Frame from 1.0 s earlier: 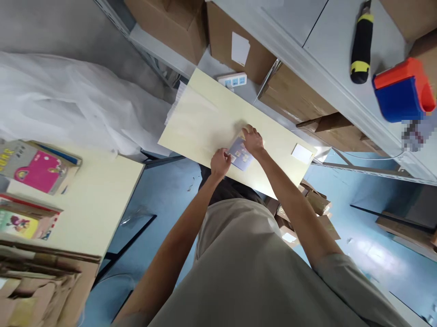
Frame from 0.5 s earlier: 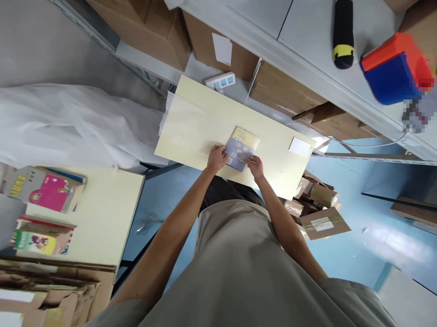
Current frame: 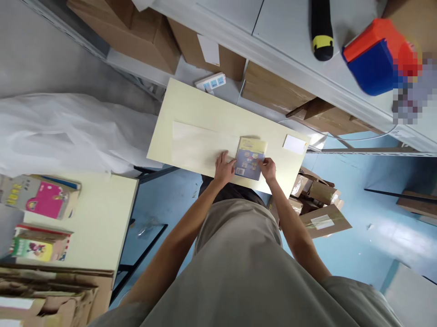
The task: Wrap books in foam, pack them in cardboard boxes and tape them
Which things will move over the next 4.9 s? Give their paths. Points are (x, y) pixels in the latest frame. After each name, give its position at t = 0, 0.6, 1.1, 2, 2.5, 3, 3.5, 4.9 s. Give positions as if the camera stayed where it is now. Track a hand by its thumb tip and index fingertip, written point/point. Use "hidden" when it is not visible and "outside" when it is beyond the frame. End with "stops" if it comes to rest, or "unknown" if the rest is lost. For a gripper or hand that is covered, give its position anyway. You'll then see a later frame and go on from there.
small blue and yellow book: (251, 158) (231, 152) (224, 152) (228, 146) (226, 145) (203, 139) (201, 142) (185, 113)
translucent white foam sheet: (213, 148) (202, 146) (211, 151) (213, 142) (214, 143) (199, 138) (198, 141) (184, 113)
left hand: (232, 167)/(236, 161) (222, 160)/(225, 158) (208, 160)/(210, 157) (213, 156)/(214, 148) (205, 149)/(209, 144) (186, 147)/(190, 142) (181, 152)/(185, 145) (176, 119)/(176, 112)
right hand: (257, 158)/(261, 162) (225, 152)/(232, 154) (231, 157)/(236, 154) (237, 150)/(238, 148) (234, 150)/(237, 147) (193, 142)/(202, 137) (185, 145)/(193, 139) (193, 124)/(197, 120)

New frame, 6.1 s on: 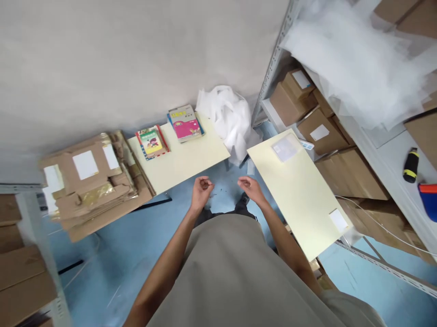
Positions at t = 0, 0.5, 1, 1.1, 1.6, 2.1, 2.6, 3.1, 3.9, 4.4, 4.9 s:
small cardboard box with white labels: (85, 173) (85, 173) (85, 173) (88, 175) (61, 173) (88, 152) (198, 166) (270, 175) (304, 186) (309, 183) (314, 187)
left hand: (212, 185)/(207, 179) (123, 209)/(115, 205) (104, 208)/(101, 189) (102, 207)/(102, 189) (48, 198)/(56, 185) outside (150, 153)/(159, 148) (251, 160)/(248, 154) (298, 173)/(298, 170) (301, 176)/(303, 171) (313, 169)/(310, 165)
right hand: (237, 182)/(237, 181) (157, 204)/(160, 202) (132, 208)/(140, 205) (131, 207)/(140, 204) (125, 207)/(136, 204) (142, 187)/(157, 179) (226, 191)/(234, 183) (297, 199)/(295, 199) (318, 202)/(312, 201) (312, 198)/(304, 200) (321, 204)/(323, 203)

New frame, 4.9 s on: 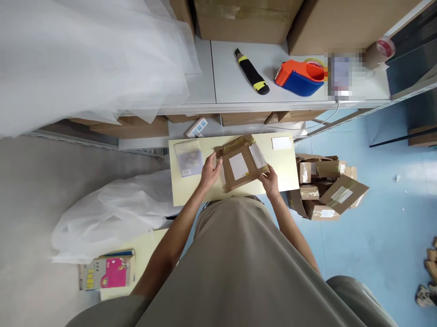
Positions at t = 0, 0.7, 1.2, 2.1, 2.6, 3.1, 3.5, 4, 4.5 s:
small cardboard box with white labels: (242, 163) (232, 165) (237, 176) (247, 175) (246, 174) (249, 171) stops
left hand: (223, 159)/(218, 153) (217, 171)/(209, 157) (222, 187)/(213, 178) (233, 184)/(231, 174) (234, 183)/(234, 173) (240, 183)/(237, 178) (233, 176)/(231, 165) (231, 172)/(232, 168) (232, 172)/(232, 168)
right hand: (258, 174)/(260, 165) (251, 177)/(247, 167) (257, 170)/(253, 161) (267, 171)/(263, 165) (260, 171)/(256, 170) (258, 179)/(259, 170) (267, 168)/(266, 157) (268, 168)/(263, 166) (265, 168)/(264, 167)

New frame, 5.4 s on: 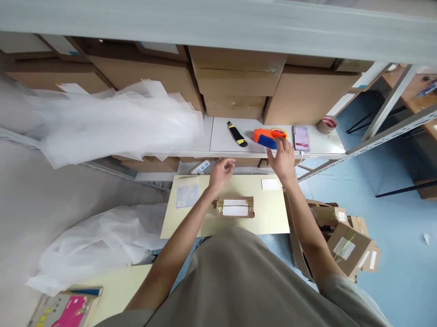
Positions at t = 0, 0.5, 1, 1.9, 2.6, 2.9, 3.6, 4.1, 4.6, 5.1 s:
orange and blue tape dispenser: (270, 138) (267, 146) (238, 199) (222, 219) (232, 226) (242, 214) (230, 208) (230, 213) (254, 211) (255, 209)
left hand: (231, 166)/(235, 162) (243, 175)/(247, 172) (231, 209)/(230, 208) (206, 207)/(208, 209) (205, 212)/(209, 216) (208, 206)/(210, 210) (221, 204)/(222, 204) (229, 215)/(230, 204) (228, 218)/(229, 207) (227, 213)/(222, 206)
right hand: (268, 150)/(271, 141) (261, 155)/(267, 149) (231, 207)/(238, 204) (215, 228)/(224, 222) (216, 227)/(236, 231) (225, 215)/(243, 220) (214, 209)/(230, 211) (214, 215)/(231, 216) (238, 213)/(254, 213) (246, 212)/(254, 206)

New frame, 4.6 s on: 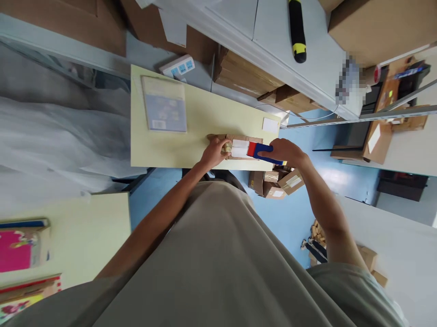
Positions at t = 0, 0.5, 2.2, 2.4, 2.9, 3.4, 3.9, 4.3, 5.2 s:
small cardboard box with white labels: (240, 148) (242, 148) (246, 148) (251, 148) (251, 148) (251, 148) (245, 147) (241, 147) (244, 133)
orange and blue tape dispenser: (264, 153) (258, 150) hidden (270, 153) (332, 96) (324, 62) stops
left hand: (228, 154)/(230, 143) (227, 149)/(220, 140) (222, 140)/(216, 138) (228, 136)/(217, 131) (328, 120)/(332, 102) (322, 103)/(320, 85) (230, 139)/(221, 136) (234, 145)/(225, 140) (223, 145)/(222, 141)
right hand: (257, 154)/(271, 156) (253, 152)/(257, 147) unknown

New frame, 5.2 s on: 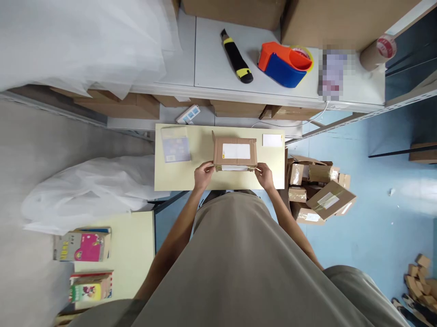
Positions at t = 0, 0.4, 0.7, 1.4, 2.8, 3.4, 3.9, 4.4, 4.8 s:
small cardboard box with white labels: (235, 153) (232, 159) (231, 155) (231, 158) (229, 162) (212, 152) (211, 156) stops
left hand: (214, 167)/(215, 164) (214, 165)/(213, 163) (215, 158)/(210, 152) (220, 166)/(212, 153) (236, 183)/(234, 171) (210, 173)/(216, 166) (177, 160)/(179, 154) (175, 145)/(161, 146) (169, 148)/(165, 148)
right hand: (254, 168)/(253, 166) (256, 164)/(253, 162) (252, 159)/(250, 157) (250, 164)/(248, 152) (248, 146)/(246, 149) (233, 143)/(230, 143) (225, 147)/(227, 146) (224, 150)/(227, 148) (224, 153)/(224, 150)

